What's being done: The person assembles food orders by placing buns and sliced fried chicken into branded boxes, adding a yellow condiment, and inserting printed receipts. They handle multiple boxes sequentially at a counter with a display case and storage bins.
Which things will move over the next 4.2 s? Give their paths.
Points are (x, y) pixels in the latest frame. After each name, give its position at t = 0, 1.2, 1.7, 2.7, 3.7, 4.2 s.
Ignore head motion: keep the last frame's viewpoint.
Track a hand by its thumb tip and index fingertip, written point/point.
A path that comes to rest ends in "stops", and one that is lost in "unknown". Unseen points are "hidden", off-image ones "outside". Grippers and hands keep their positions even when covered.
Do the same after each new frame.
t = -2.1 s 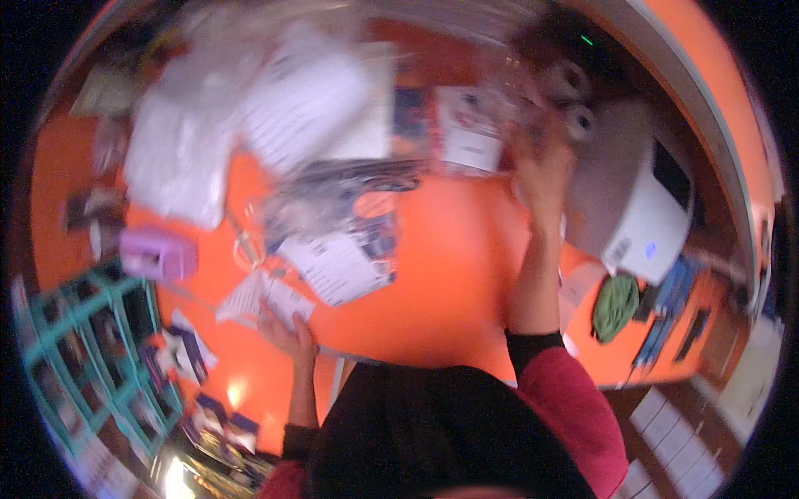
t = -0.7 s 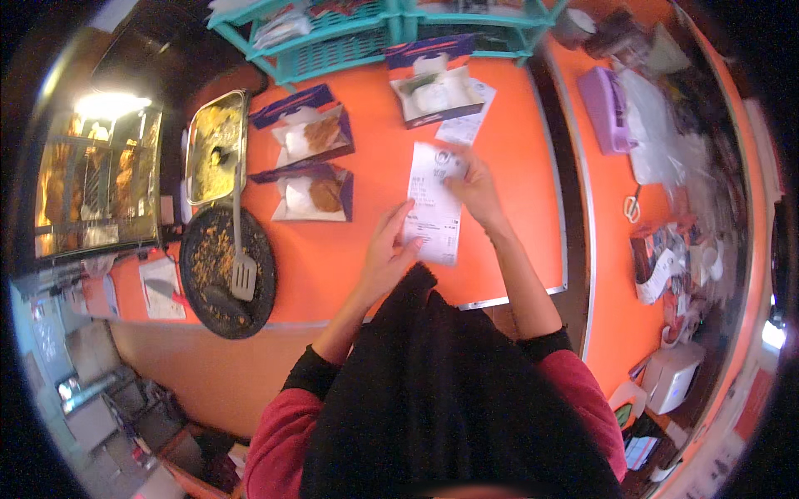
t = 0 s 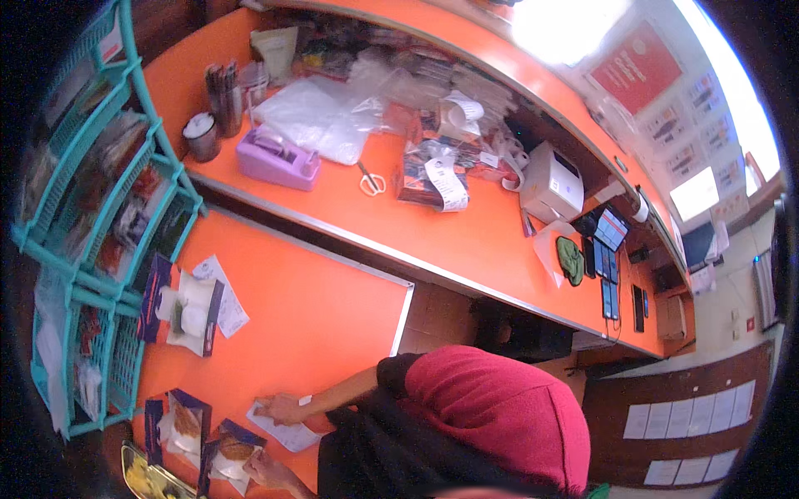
long white GoFood receipt: (285, 427) (370, 280) (440, 228) (420, 264) (420, 251) (419, 250)
red food box in clear plastic bag: (496, 157) (496, 157) (496, 157) (481, 165) (482, 182) (489, 194)
open purple meal box with rice and round patty: (232, 458) (250, 446) (250, 446) (250, 446) (250, 446) hidden
left hand: (261, 453)/(256, 453) (373, 291)/(351, 273) (430, 249)/(422, 240) (416, 261)/(407, 261) (416, 250)/(409, 249) (414, 249)/(406, 253)
right hand: (278, 424)/(255, 412) (379, 285)/(366, 272) (456, 230)/(447, 209) (482, 165)/(488, 158) (483, 189)/(480, 177) (487, 201)/(487, 184)

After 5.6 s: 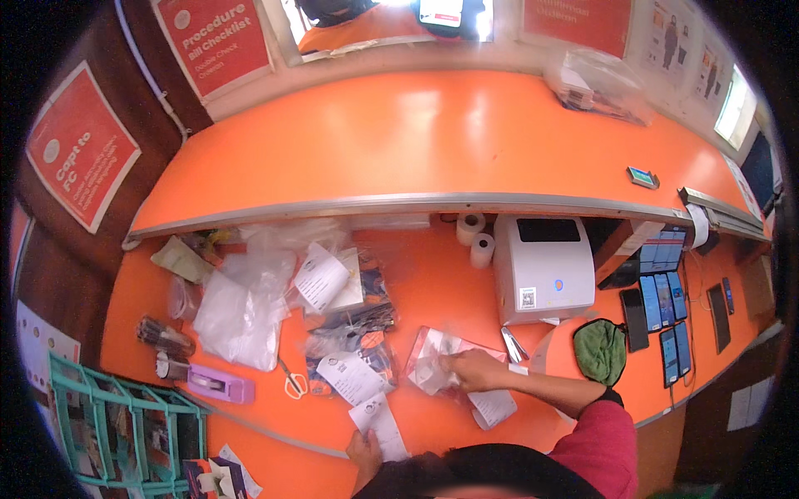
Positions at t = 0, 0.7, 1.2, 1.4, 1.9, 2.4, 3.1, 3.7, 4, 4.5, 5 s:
long white GoFood receipt: (378, 427) hidden hidden hidden (383, 420) (330, 454) outside outside outside outside outside
red food box in clear plastic bag: (449, 367) (451, 363) (450, 363) (451, 361) (512, 328) (434, 99) hidden hidden hidden hidden hidden
right hand: (448, 387)/(444, 370) (458, 394)/(442, 376) (461, 390)/(439, 368) (458, 390)/(440, 368) (527, 267)/(504, 247) (418, 51)/(421, 46) outside outside outside outside outside

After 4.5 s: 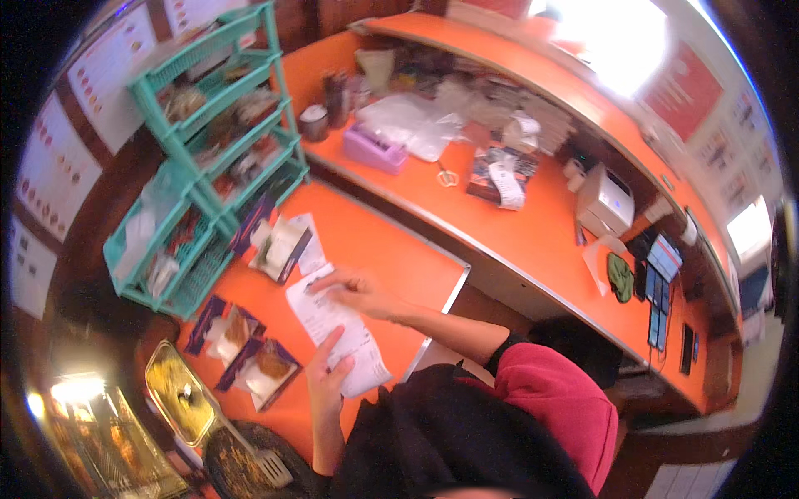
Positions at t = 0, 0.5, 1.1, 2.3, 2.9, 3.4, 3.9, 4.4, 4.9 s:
long white GoFood receipt: (337, 331) (282, 379) (217, 402) (187, 415) (196, 410) (186, 387) (190, 340) (209, 320) (214, 311)
left hand: (353, 363)/(338, 330) (287, 390)/(256, 370) (223, 410)/(189, 411) (197, 420)/(165, 431) (216, 418)/(179, 421) (210, 403)/(168, 394) (186, 359)/(171, 356) (205, 328)/(186, 336) (210, 318)/(189, 325)
right hand: (329, 299)/(315, 294) (291, 266)/(290, 266) (243, 78)/(248, 74) (213, 329)/(209, 310) (224, 326)/(221, 324) (262, 368)/(251, 368) (299, 176)/(304, 173) (288, 180)/(288, 175) (296, 181)/(295, 175)

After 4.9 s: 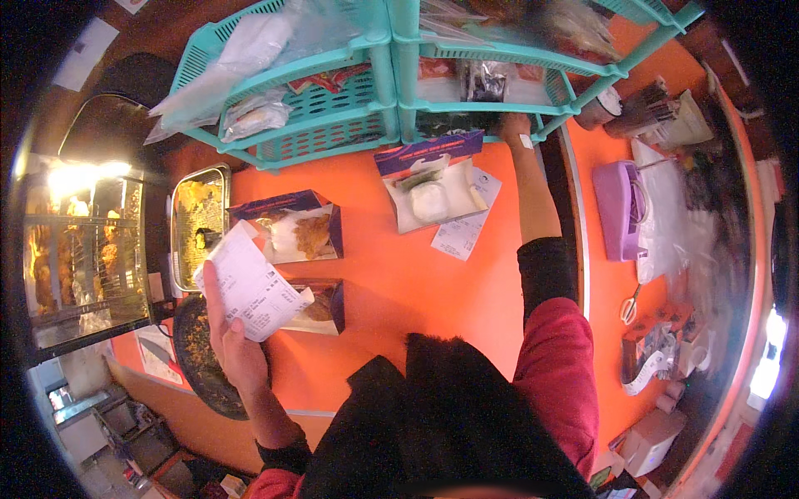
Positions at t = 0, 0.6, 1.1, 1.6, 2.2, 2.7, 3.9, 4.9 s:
long white GoFood receipt: (251, 282) (239, 298) (227, 324) (223, 359) (197, 381) (173, 384) (167, 340) (160, 284)
dark green condiment packet: hidden hidden hidden hidden (501, 169) (299, 201) (293, 227) hidden
left hand: (233, 318)/(209, 266) (230, 327)/(202, 283) (220, 355)/(191, 311) (217, 384)/(190, 348) (195, 396)/(168, 369) (172, 397)/(152, 372) (171, 366)/(154, 320) (183, 285)/(169, 277)
right hand: (499, 119)/(503, 110) (492, 123)/(506, 104) (486, 122)/(491, 106) (470, 111)/(484, 103) (517, 175)/(519, 170) (312, 211)/(316, 201) (291, 232)/(299, 208) (217, 236)/(224, 221)

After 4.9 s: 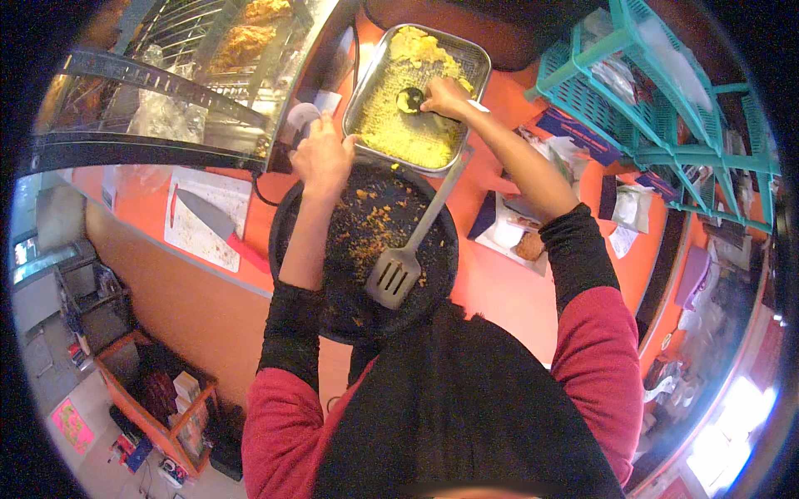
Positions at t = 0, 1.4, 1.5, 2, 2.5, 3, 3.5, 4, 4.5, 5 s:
long white GoFood receipt: (303, 121) (351, 200) (400, 240) (452, 308) (442, 317) (367, 212) (361, 188) (364, 185) (357, 186) (354, 203)
black serving scoop: (412, 100) (420, 140) (419, 131) (534, 248) (532, 245) (472, 87) (437, 55) (430, 156) (419, 136) (393, 113)
left hand: (348, 138)/(324, 118) (347, 191)/(358, 166) (387, 235)/(411, 211) (482, 266)/(491, 249) (470, 279)/(493, 249) (385, 161)/(356, 133) (369, 145)/(342, 133) (372, 142)/(343, 131) (366, 147)/(334, 138) (364, 154)/(341, 128)
right hand: (420, 108)/(432, 98) (442, 144)/(442, 148) (440, 137)/(442, 144) (538, 267)/(541, 266) (535, 270)/(537, 261) (483, 116)/(489, 90) (448, 67)/(438, 52) (449, 160)/(452, 156) (436, 134)/(452, 132) (410, 124)/(402, 111)

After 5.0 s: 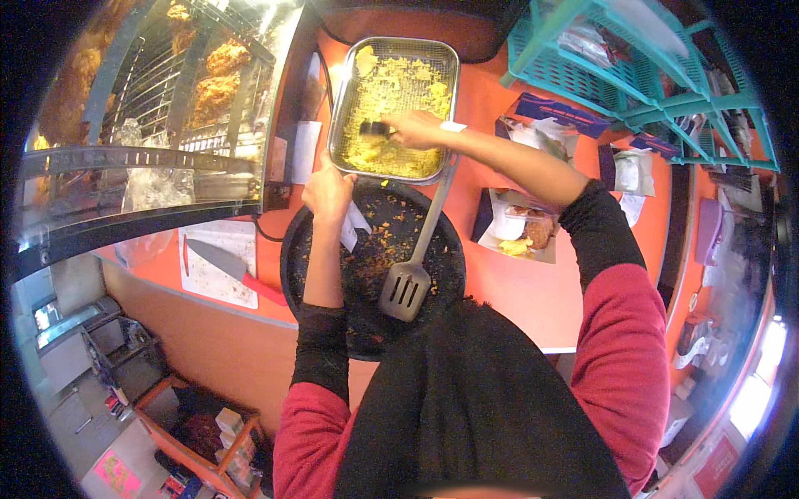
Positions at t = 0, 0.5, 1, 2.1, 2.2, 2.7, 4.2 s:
long white GoFood receipt: (355, 225) (357, 224) (385, 232) (457, 195) (446, 173) hidden (407, 302)
black serving scoop: (373, 130) (420, 162) (416, 141) (568, 162) (565, 166) (572, 144) (508, 93)
left hand: (354, 176)/(327, 154) (353, 175)/(336, 154) (388, 178)/(394, 161) (489, 178)/(498, 177) (489, 177)/(501, 177) (488, 178)/(503, 172) (415, 279)/(418, 257)
right hand: (392, 137)/(382, 126) (441, 159)/(439, 153) (431, 133)/(450, 131) (566, 187)/(556, 156) (565, 192)/(557, 160) (564, 173)/(562, 142) (528, 124)/(521, 112)

